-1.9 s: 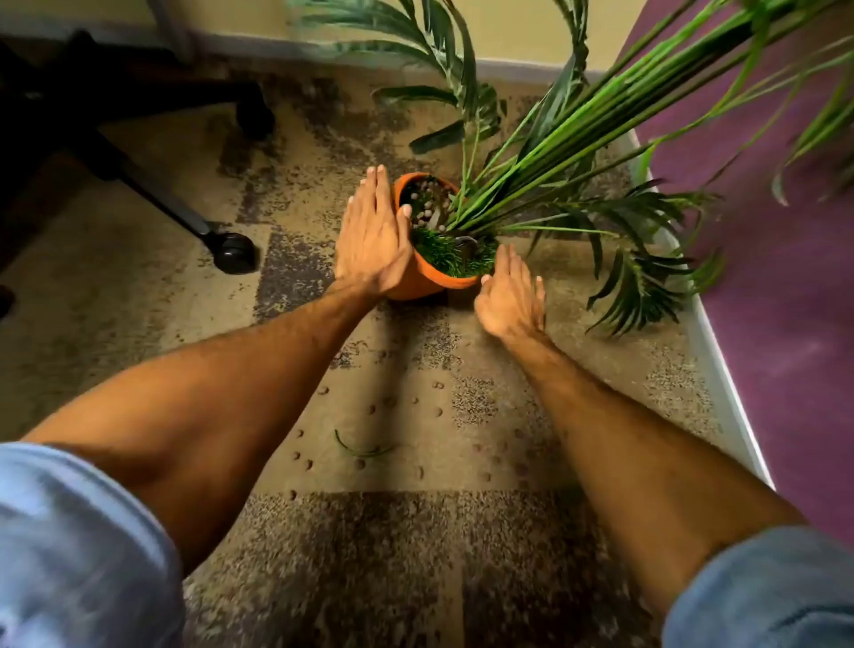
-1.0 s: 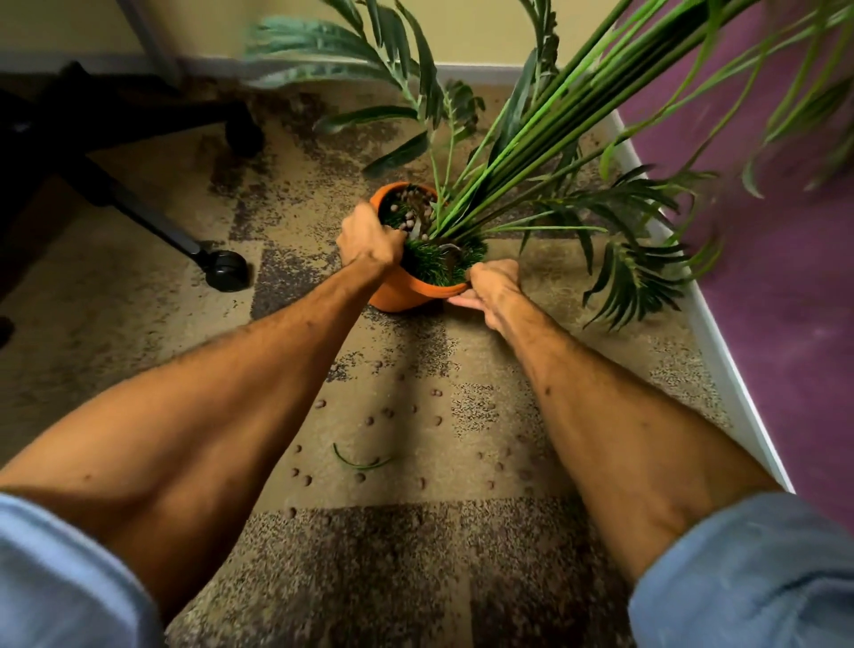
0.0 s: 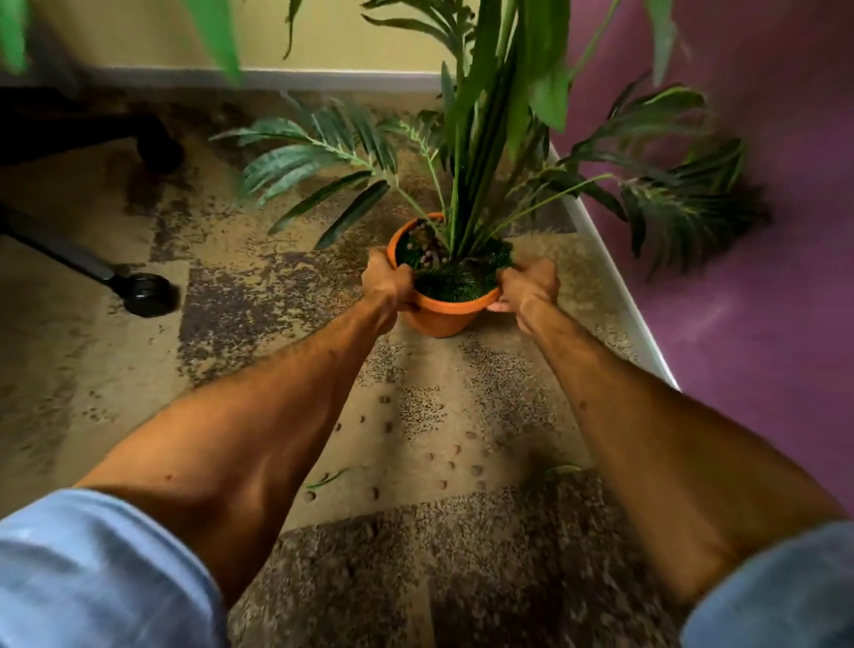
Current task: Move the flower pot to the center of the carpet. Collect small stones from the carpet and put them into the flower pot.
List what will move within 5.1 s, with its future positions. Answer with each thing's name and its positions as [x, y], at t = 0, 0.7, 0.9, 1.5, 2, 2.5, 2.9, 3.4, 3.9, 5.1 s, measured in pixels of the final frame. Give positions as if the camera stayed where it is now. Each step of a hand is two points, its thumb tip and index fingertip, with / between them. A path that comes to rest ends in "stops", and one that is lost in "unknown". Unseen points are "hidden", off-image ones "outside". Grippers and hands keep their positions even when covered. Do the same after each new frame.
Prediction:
handful of small brown stones: hidden hidden hidden hidden [337, 395] [333, 422] [336, 411] [336, 416] [326, 417] [423, 280]
handful of small brown stones: hidden hidden hidden [423, 397] [366, 407] [383, 414] [388, 415] [405, 414] [412, 431] [483, 285]
left hand: [401, 271]/[395, 263] [388, 307]/[383, 270] [366, 368]/[357, 327] [336, 414]/[306, 375] [335, 399]/[345, 366] [344, 428]/[331, 394] [340, 414]/[335, 387] [334, 426]/[335, 404] [329, 419]/[336, 411] [403, 230]/[463, 241]
right hand: [501, 276]/[501, 275] [502, 290]/[513, 286] [469, 336]/[473, 326] [422, 411]/[414, 402] [354, 417]/[362, 404] [389, 434]/[373, 424] [392, 434]/[382, 425] [408, 429]/[396, 422] [410, 435]/[404, 427] [480, 293]/[477, 278]

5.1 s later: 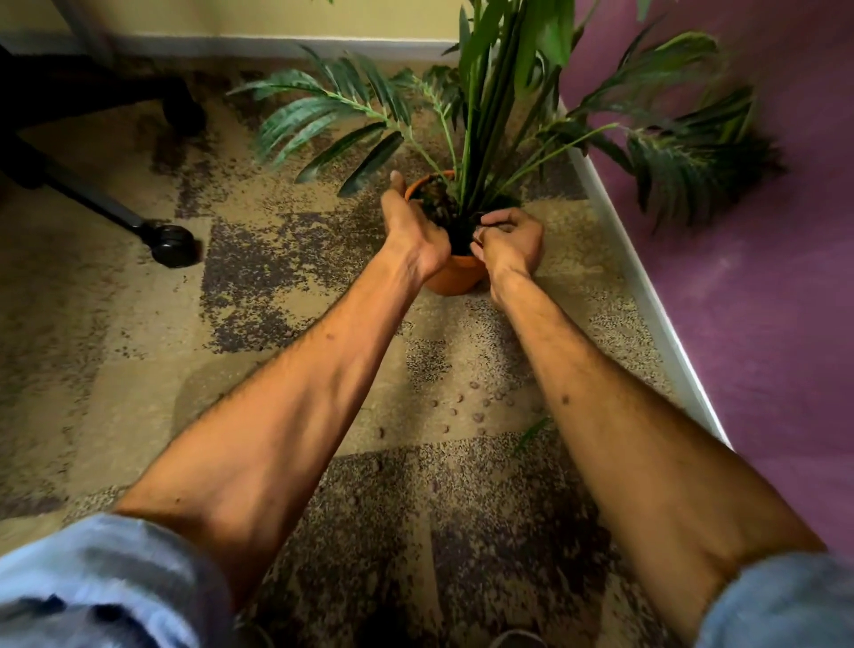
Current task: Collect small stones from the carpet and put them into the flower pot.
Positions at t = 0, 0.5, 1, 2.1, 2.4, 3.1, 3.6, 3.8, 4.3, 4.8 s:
handful of small brown stones: [488, 234] [501, 276] [376, 357] [287, 333] [284, 349] [269, 366] [293, 364] [317, 361] [417, 285] [471, 239]
handful of small brown stones: hidden hidden hidden [253, 373] [256, 374] [247, 376] [240, 375] [234, 366] [374, 271] [429, 215]
left hand: [411, 173]/[470, 187] [356, 222]/[384, 223] [286, 364]/[290, 352] [264, 378]/[250, 358] [259, 373]/[259, 362] [251, 382]/[253, 369] [246, 381]/[253, 373] [257, 373]/[253, 360] [381, 266]/[384, 254] [424, 204]/[442, 208]
right hand: [485, 242]/[483, 226] [502, 276]/[492, 263] [373, 374]/[367, 363] [274, 347]/[281, 336] [280, 366]/[281, 357] [274, 377]/[267, 360] [296, 366]/[287, 365] [303, 362]/[298, 359] [409, 276]/[406, 271] [488, 204]/[457, 231]

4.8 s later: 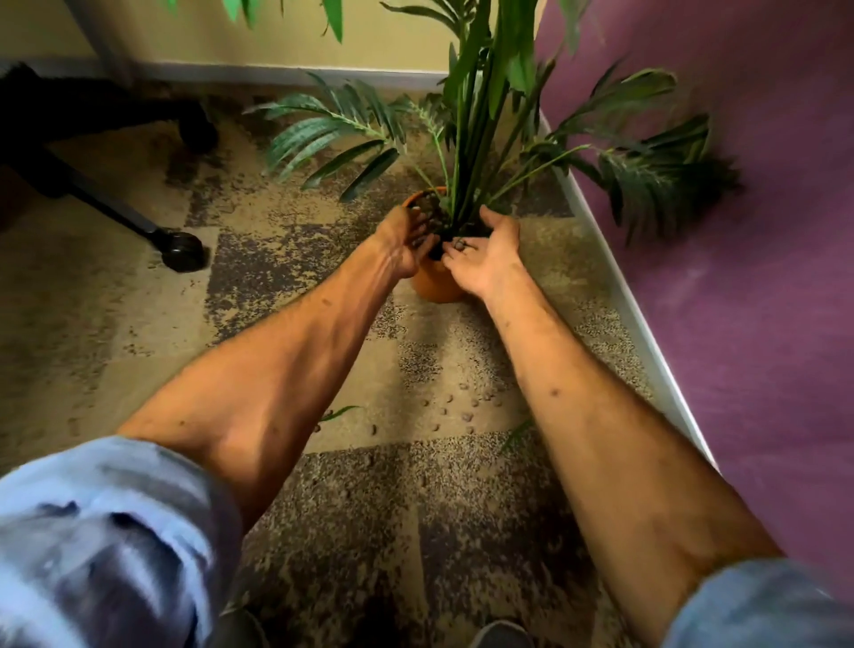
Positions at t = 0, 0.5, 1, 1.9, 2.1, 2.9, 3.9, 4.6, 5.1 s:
loose curved green leaf: [335, 414] [335, 414] [335, 414] [302, 404] [306, 406] [317, 409] [319, 414] [342, 382] [404, 311]
handful of small brown stones: hidden hidden hidden [257, 374] [250, 388] [252, 429] [282, 419] [283, 393] [344, 324]
left hand: [417, 214]/[433, 217] [390, 216]/[413, 217] [283, 302]/[291, 296] [258, 383]/[264, 354] [256, 387]/[259, 372] [266, 444]/[259, 407] [288, 427]/[296, 408] [287, 400]/[291, 392] [352, 314]/[354, 303]
right hand: [475, 213]/[448, 239] [462, 240]/[450, 242] [370, 299]/[352, 298] [305, 431]/[308, 413] [314, 434]/[314, 417] [318, 436]/[322, 410] [330, 442]/[326, 420] [342, 411]/[343, 407] [385, 331]/[397, 326]

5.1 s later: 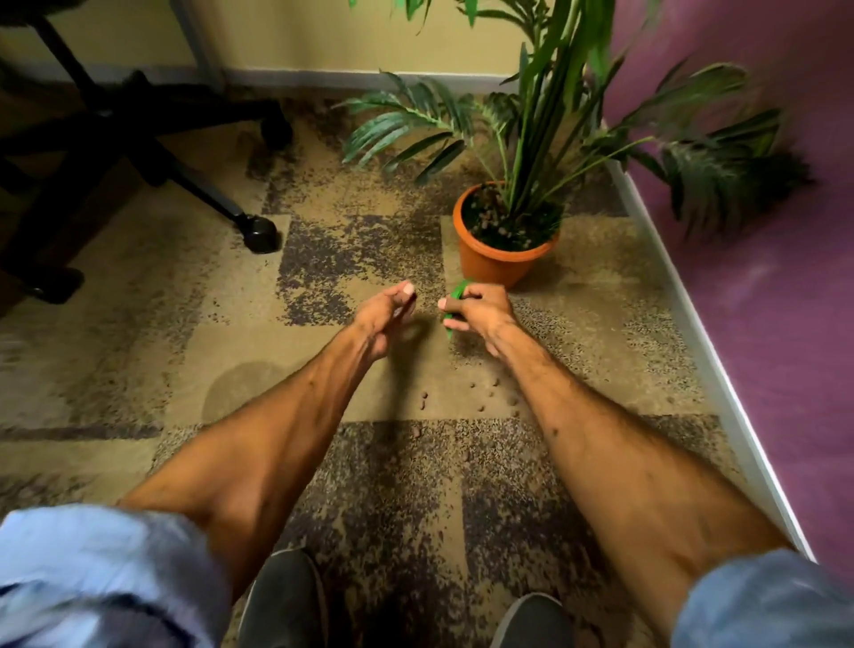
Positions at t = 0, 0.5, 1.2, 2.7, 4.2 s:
loose curved green leaf: [458, 295] [489, 209] hidden [493, 241] [493, 241]
handful of small brown stones: [403, 303] [464, 223] hidden hidden hidden
handful of small brown stones: hidden hidden hidden [293, 432] [360, 433]
handful of small brown stones: hidden hidden hidden [418, 396] [382, 461]
left hand: [411, 294]/[413, 285] [471, 217]/[472, 215] [457, 205]/[459, 211] [302, 444]/[288, 422] [360, 432]/[365, 430]
right hand: [441, 311]/[453, 306] [492, 237]/[497, 216] [487, 234]/[488, 221] [416, 406]/[416, 402] [383, 469]/[389, 478]

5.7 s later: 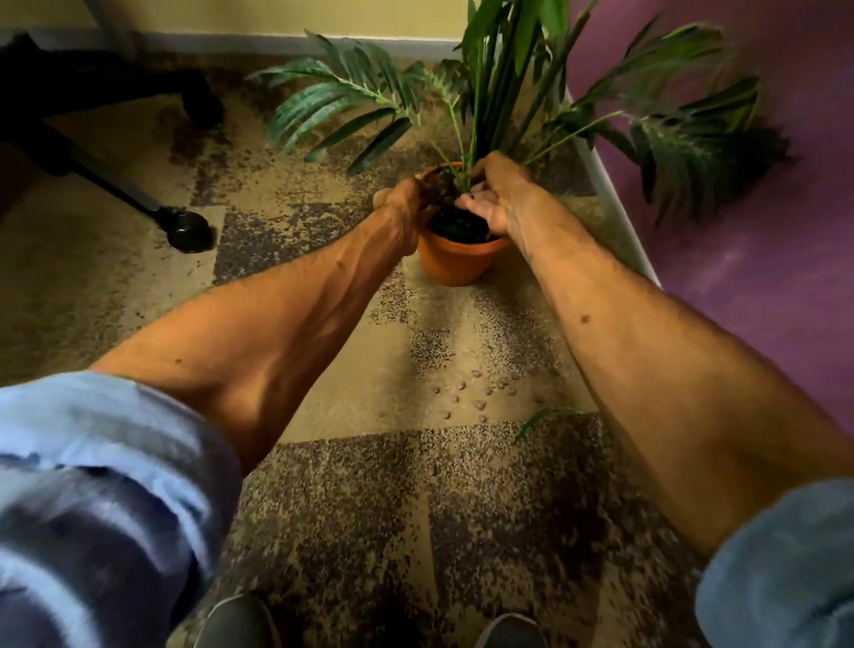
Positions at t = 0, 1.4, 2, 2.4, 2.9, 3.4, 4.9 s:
handful of small brown stones: hidden [462, 379] [477, 380] [466, 361] [434, 279] [432, 213] hidden
handful of small brown stones: hidden [500, 379] [500, 379] [504, 374] [490, 285] [485, 212] hidden
left hand: [424, 191]/[431, 191] [459, 393]/[472, 368] [478, 384]/[482, 375] [470, 364]/[478, 359] [416, 257]/[450, 254] [408, 169]/[451, 183] [483, 429]/[473, 373]
right hand: [474, 181]/[470, 176] [505, 387]/[500, 380] [495, 392]/[497, 372] [500, 382]/[499, 371] [486, 277]/[478, 270] [489, 184]/[472, 202] [537, 382]/[548, 374]

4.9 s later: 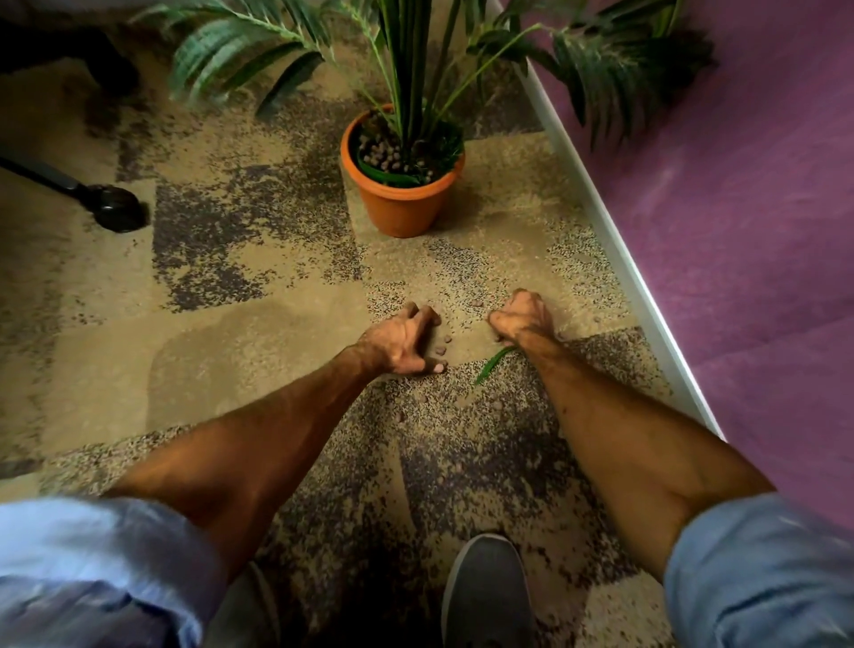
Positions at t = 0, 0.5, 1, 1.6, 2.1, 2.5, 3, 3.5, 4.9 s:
handful of small brown stones: [439, 346] [442, 342] [445, 338] [437, 337] [407, 314] [411, 307] [413, 298] [389, 250] hidden
handful of small brown stones: [500, 321] [485, 311] [475, 304] [479, 315] [441, 300] [430, 286] [437, 269] [442, 228] hidden
right hand: [494, 322]/[505, 313] [474, 324]/[484, 305] [475, 309]/[469, 305] [469, 315]/[469, 308] [441, 288]/[426, 283] [430, 272]/[421, 268] [438, 257]/[426, 255] [442, 206]/[419, 199] [480, 212]/[461, 201]

